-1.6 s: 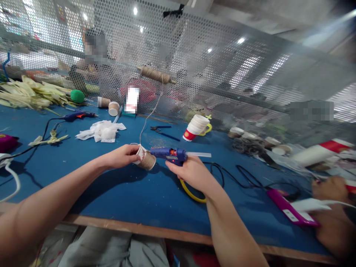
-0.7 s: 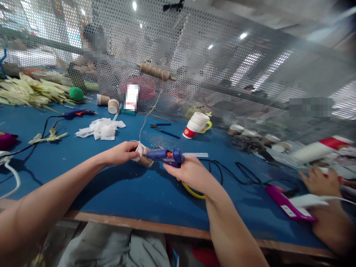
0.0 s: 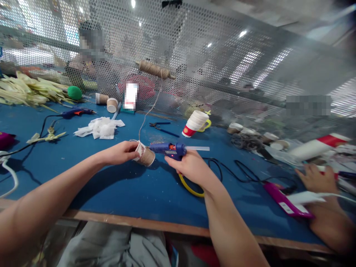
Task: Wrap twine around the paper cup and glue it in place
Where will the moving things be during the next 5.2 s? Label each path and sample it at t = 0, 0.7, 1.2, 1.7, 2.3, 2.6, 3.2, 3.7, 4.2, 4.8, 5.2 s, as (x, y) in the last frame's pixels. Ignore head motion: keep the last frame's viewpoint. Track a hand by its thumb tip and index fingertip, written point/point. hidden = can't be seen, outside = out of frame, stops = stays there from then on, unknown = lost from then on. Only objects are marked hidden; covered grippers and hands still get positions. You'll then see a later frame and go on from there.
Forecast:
twine-wrapped paper cup: (146, 156) (145, 155) (146, 155) (145, 156) (146, 156) (146, 154) (149, 157) (150, 161) (152, 168) (151, 166) (150, 161)
blue hot glue gun: (171, 150) (171, 150) (172, 149) (171, 151) (171, 146) (181, 135) (173, 138) (177, 141) stops
strand of jute twine: (145, 118) (145, 118) (145, 118) (145, 118) (145, 118) (145, 118) (145, 118) (143, 124) (144, 124) (145, 126) (147, 126)
left hand: (142, 154)/(146, 155) (141, 154)/(146, 154) (141, 155)/(146, 156) (140, 155)/(145, 155) (142, 156)/(146, 156) (142, 154)/(146, 154) (143, 157)/(146, 159) (143, 159)/(145, 160) (145, 164)/(148, 166) (146, 161)/(149, 162) (144, 156)/(150, 155)
right hand: (168, 158)/(176, 166) (168, 159)/(175, 166) (168, 158)/(177, 167) (168, 160)/(176, 168) (166, 154)/(170, 159) (177, 139)/(178, 142) (167, 136)/(170, 137) (145, 142)/(145, 143) (151, 135)/(144, 150) (154, 138)/(154, 142) (159, 140)/(159, 135)

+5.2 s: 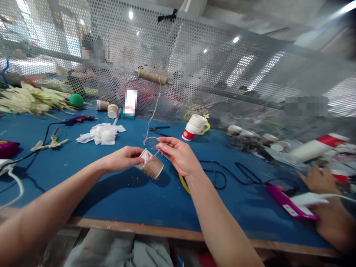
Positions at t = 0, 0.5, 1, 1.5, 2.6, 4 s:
left hand: (145, 161)/(150, 160) (147, 164)/(152, 164) (147, 163)/(153, 161) (147, 161)/(153, 159) (147, 153)/(147, 161) (148, 162)/(150, 162)
right hand: (159, 145)/(159, 140) (157, 145)/(160, 145) (155, 147)/(157, 148) (155, 146)/(156, 150) (153, 149)/(154, 153) (151, 150)/(151, 153)

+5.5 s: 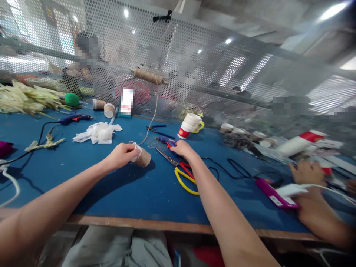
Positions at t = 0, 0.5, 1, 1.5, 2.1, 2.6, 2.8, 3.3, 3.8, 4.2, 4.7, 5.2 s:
blue hot glue gun: (170, 144) (179, 138) (167, 152) (163, 154) (160, 158) (160, 160) (162, 157) (165, 153) (166, 153) (164, 157) stops
right hand: (171, 148)/(174, 147) (171, 146)/(172, 147) (161, 159)/(165, 165) (159, 161)/(161, 167) (158, 163)/(160, 167) (158, 164)/(160, 167) (159, 162)/(162, 166) (161, 159)/(163, 166) (162, 159)/(166, 168) (161, 162)/(165, 171) (160, 164)/(162, 168) (160, 163)/(165, 168)

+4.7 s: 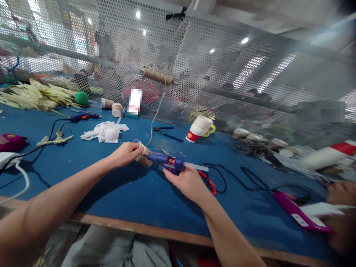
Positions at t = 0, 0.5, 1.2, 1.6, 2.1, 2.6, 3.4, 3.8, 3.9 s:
blue hot glue gun: (169, 162) (169, 161) (174, 158) (175, 156) (174, 156) (174, 155) (177, 152) (183, 143) (181, 144)
right hand: (166, 168)/(168, 172) (166, 167)/(171, 173) (169, 164)/(175, 174) (168, 163)/(176, 172) (169, 163)/(175, 173) (168, 162)/(175, 172) (169, 160)/(173, 164) (180, 142)/(182, 149) (179, 143)/(181, 150)

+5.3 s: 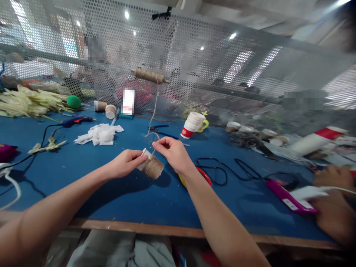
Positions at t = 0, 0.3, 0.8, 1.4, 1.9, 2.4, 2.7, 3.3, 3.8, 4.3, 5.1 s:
twine-wrapped paper cup: (151, 165) (152, 165) (152, 164) (150, 152) (144, 154) (141, 155) (143, 159) stops
blue hot glue gun: (175, 142) (175, 142) (175, 142) (175, 142) (175, 142) (175, 144) (175, 144) (181, 139) (170, 153) (167, 157) (168, 159)
strand of jute twine: (149, 130) (145, 129) (147, 127) (146, 123) stops
left hand: (148, 157)/(143, 166) (147, 157)/(145, 166) (147, 157)/(147, 166) (143, 148)/(145, 155) (141, 143)/(144, 148) (142, 147)/(142, 150) (144, 151)/(145, 154) (145, 160)/(147, 158) (142, 157)/(144, 158) (142, 157)/(143, 159) (140, 159)/(146, 159)
right hand: (153, 143)/(156, 147) (152, 145)/(156, 149) (150, 147)/(154, 152) (157, 141)/(151, 147) (147, 163)/(147, 148) (157, 145)/(158, 141) (177, 147)/(179, 147) (171, 146)/(173, 148) (164, 162)/(168, 168) (164, 164)/(171, 173) (166, 167)/(170, 174)

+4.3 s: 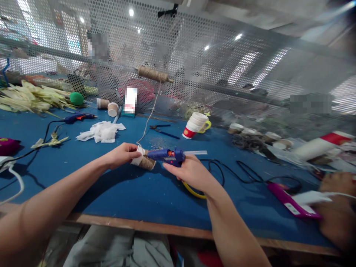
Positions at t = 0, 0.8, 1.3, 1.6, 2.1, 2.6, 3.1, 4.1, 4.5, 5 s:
right hand: (166, 163)/(172, 172) (167, 166)/(171, 173) (167, 164)/(171, 172) (167, 165)/(171, 173) (170, 162)/(180, 171) (169, 163)/(177, 170) (170, 163)/(175, 170) (169, 165)/(175, 172) (171, 161)/(178, 169) (171, 161)/(179, 170)

